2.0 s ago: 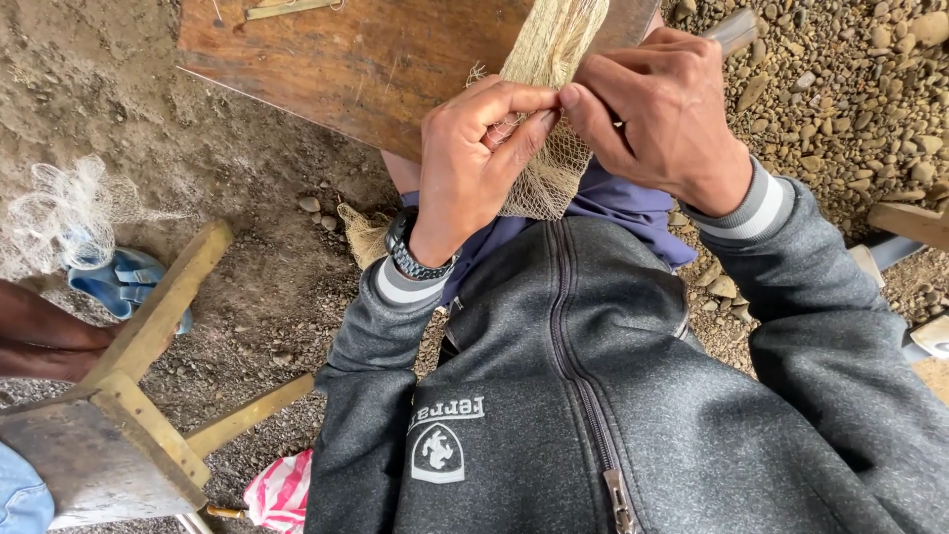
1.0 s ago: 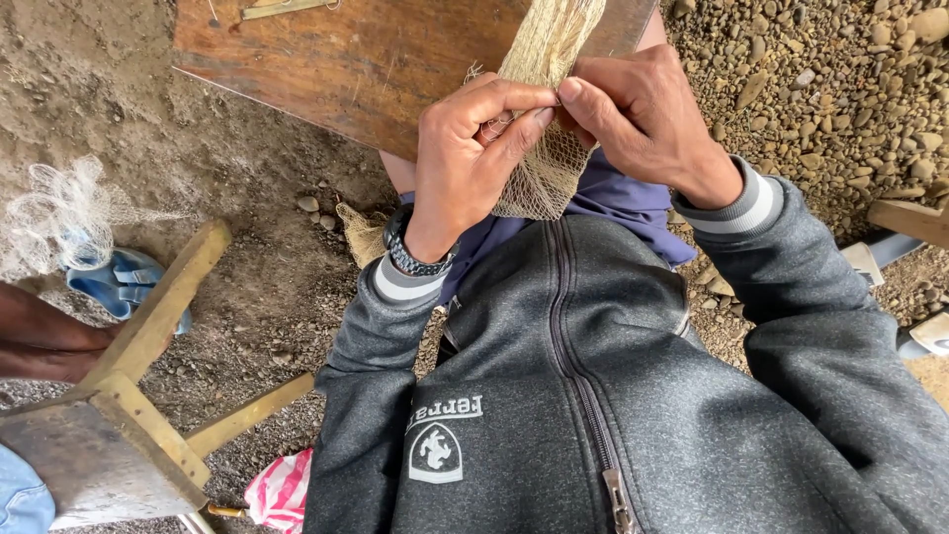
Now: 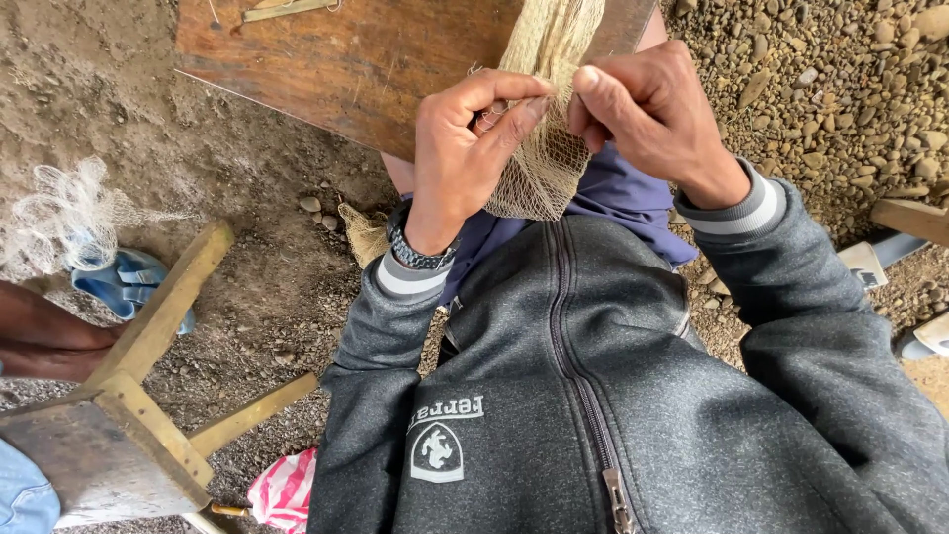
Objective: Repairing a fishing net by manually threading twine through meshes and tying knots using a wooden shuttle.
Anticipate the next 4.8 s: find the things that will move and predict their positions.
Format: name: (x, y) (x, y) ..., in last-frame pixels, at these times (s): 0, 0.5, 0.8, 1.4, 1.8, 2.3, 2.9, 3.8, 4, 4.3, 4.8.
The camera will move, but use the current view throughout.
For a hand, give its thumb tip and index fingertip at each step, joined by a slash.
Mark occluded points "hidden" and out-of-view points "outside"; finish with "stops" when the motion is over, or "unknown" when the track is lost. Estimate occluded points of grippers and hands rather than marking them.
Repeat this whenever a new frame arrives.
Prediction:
beige fishing net: (549, 126) (547, 125) (565, 132) (580, 138) (582, 136) (577, 131) (575, 125) (561, 132) stops
knife with dark handle: hidden (604, 115) (617, 162) (632, 183) (631, 181) (623, 181) (671, 145) (745, 41) (743, 38) (737, 34) (726, 27)
left hand: (547, 112)/(545, 89) (534, 97)/(544, 81) (566, 108)/(566, 74) (588, 123)/(599, 87) (574, 121)/(586, 88) (557, 102)/(570, 91) (544, 104)/(560, 90) (544, 114)/(562, 84) stops
right hand: (577, 77)/(582, 138) (557, 121)/(583, 92) (580, 151)/(587, 144) (589, 168)/(598, 163) (591, 164)/(600, 162) (587, 161)/(594, 163) (614, 167)/(593, 153) (586, 75)/(603, 97) (584, 76)/(608, 103) (583, 73)/(606, 98) (566, 68)/(614, 104)

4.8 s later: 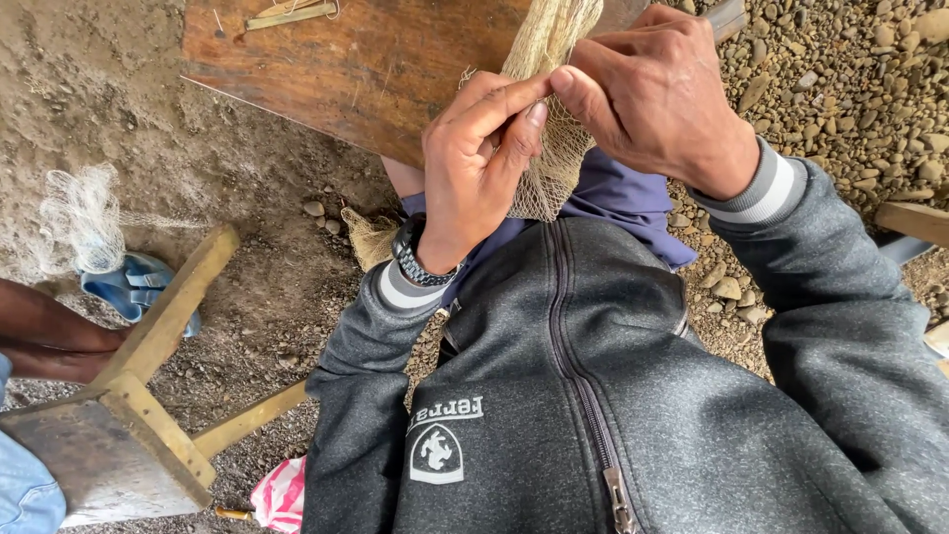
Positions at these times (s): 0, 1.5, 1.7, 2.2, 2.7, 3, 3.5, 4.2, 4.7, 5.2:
beige fishing net: (558, 128) (556, 129) (556, 129) (553, 125) (549, 118) (572, 124) (593, 126) (591, 122) stops
knife with dark handle: (719, 22) hidden hidden hidden (613, 104) (641, 172) (659, 193) (692, 161) (702, 162) (701, 159)
left hand: (545, 113)/(554, 80) (546, 112)/(556, 83) (545, 113)/(555, 84) (539, 104)/(553, 81) (520, 86)/(540, 63) (540, 76)/(576, 80) (579, 89)/(592, 82) (581, 96)/(583, 100) (570, 94)/(568, 97) (564, 97)/(565, 96)
right hand: (560, 66)/(609, 101) (564, 74)/(595, 130) (565, 76)/(588, 133) (571, 79)/(598, 146) (549, 119)/(577, 65) (592, 156)/(607, 152) (618, 167)/(627, 167) (615, 159)/(620, 163) (618, 160)/(628, 168) (613, 156)/(627, 167)

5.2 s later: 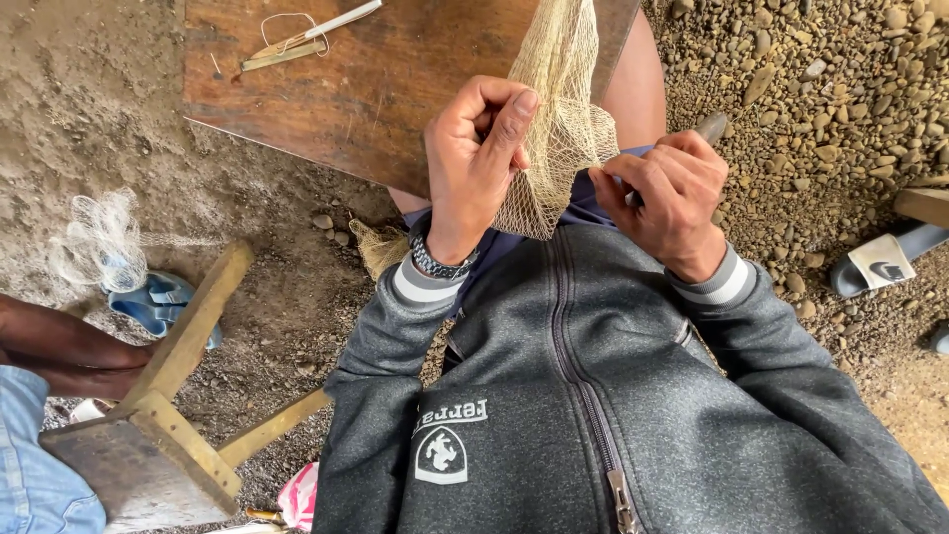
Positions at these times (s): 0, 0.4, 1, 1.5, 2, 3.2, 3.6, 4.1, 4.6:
beige fishing net: (560, 126) (563, 125) (533, 127) (525, 128) (512, 135) (513, 133) (524, 124) (559, 116) (575, 107)
knife with dark handle: (679, 157) (680, 158) (596, 151) (573, 142) (548, 132) (545, 128) (600, 149) (670, 165) (770, 132)
left hand: (533, 108)/(536, 107) (551, 85)/(550, 88) (493, 90)/(493, 94) (480, 104)/(484, 101) (480, 107)/(486, 105) (494, 112)/(495, 112) (468, 117)/(473, 111) (493, 104)/(496, 109) (449, 49)/outside
right hand: (593, 159)/(607, 169) (594, 162)/(607, 169) (549, 190)/(543, 101) (551, 123)/(541, 88) (528, 123)/(524, 77) (529, 119)/(523, 73) (602, 133)/(620, 120) (627, 146)/(673, 103) (776, 74)/(824, 30)

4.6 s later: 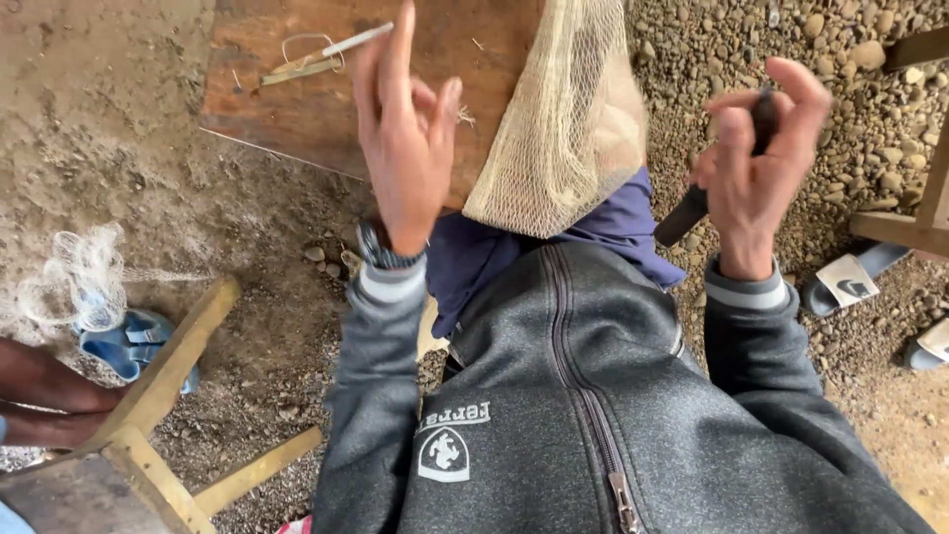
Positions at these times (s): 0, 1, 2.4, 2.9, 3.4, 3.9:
knife with dark handle: (734, 156) (12, 364) (3, 409) (153, 85) (242, 64) (254, 63)
left hand: (453, 85)/(413, 25) outside/(21, 382) outside (190, 129)/(164, 105) (265, 98)/(227, 88) (280, 113)/(215, 91)
right hand: (735, 108)/(770, 70) (542, 467)/(531, 458) (620, 313)/(644, 294) (625, 53)/(598, 30) (638, 113)/(624, 95) (576, 126)/(584, 126)

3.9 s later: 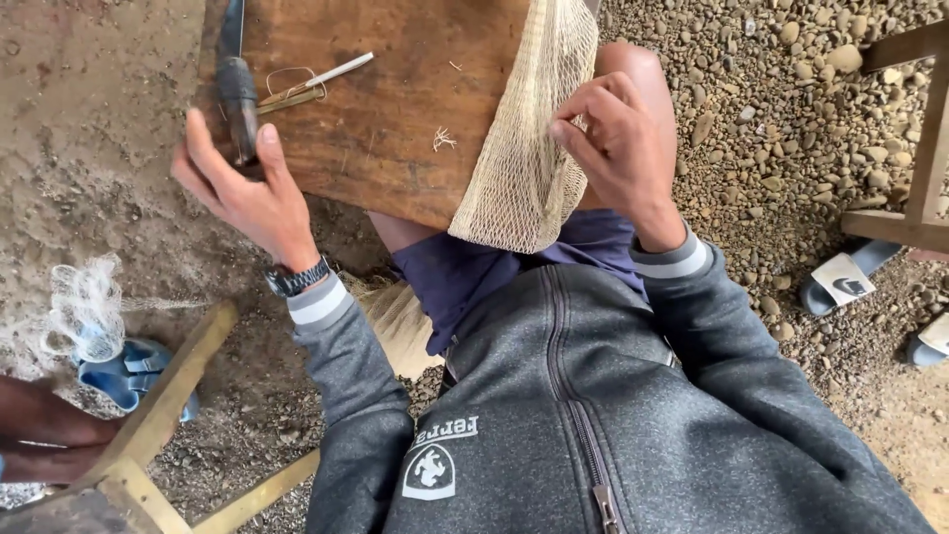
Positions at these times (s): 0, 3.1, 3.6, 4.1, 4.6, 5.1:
beige fishing net: (534, 141) (538, 131) (553, 139) (585, 147) (588, 139) (590, 137)
right hand: (554, 123)/(563, 122) (554, 84)/(554, 83) (620, 113)/(613, 114) (683, 48)/(677, 55) (691, 52)/(680, 59) (688, 54)/(680, 59)

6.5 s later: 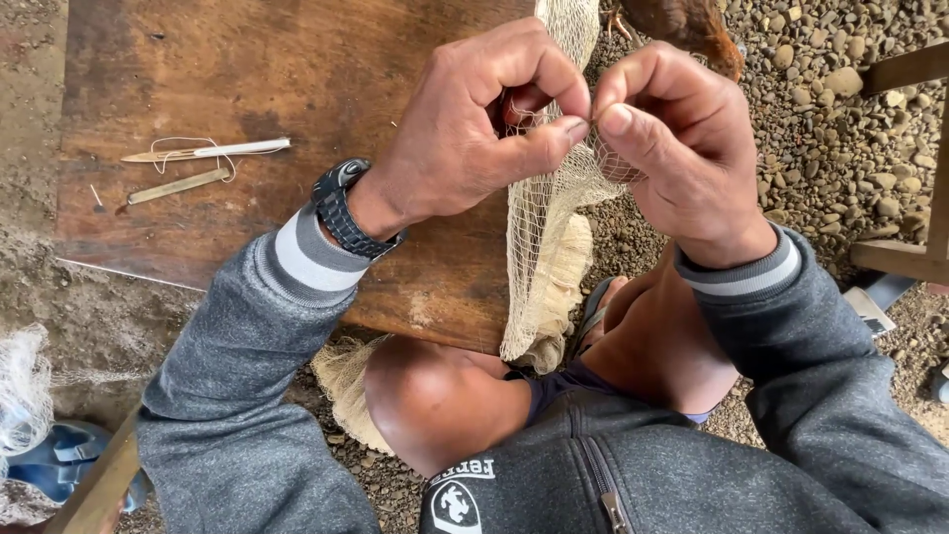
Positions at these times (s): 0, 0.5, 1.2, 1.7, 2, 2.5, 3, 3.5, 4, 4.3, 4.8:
beige fishing net: (549, 200) (541, 202) (527, 196) (532, 203) (525, 203) (520, 202) (520, 202) (519, 196) (537, 198) (535, 202) (521, 206)
left hand: (577, 133)/(567, 121) (572, 140)/(566, 139) (544, 128)/(542, 114) (566, 159)/(553, 133) (559, 150)/(552, 134) (549, 147)/(544, 141) (554, 140)/(552, 132) (545, 136)/(545, 125) (535, 135)/(522, 123) (548, 164)/(544, 146) (544, 163)/(542, 152)
right hand: (609, 116)/(607, 114) (593, 141)/(597, 137) (594, 143)/(585, 122) (587, 133)/(595, 132) (582, 135)/(590, 134) (567, 154)/(577, 142) (571, 148)/(578, 146) (562, 153)/(574, 132) (566, 150)/(573, 143) (577, 145)/(584, 145) (569, 157)/(573, 153)

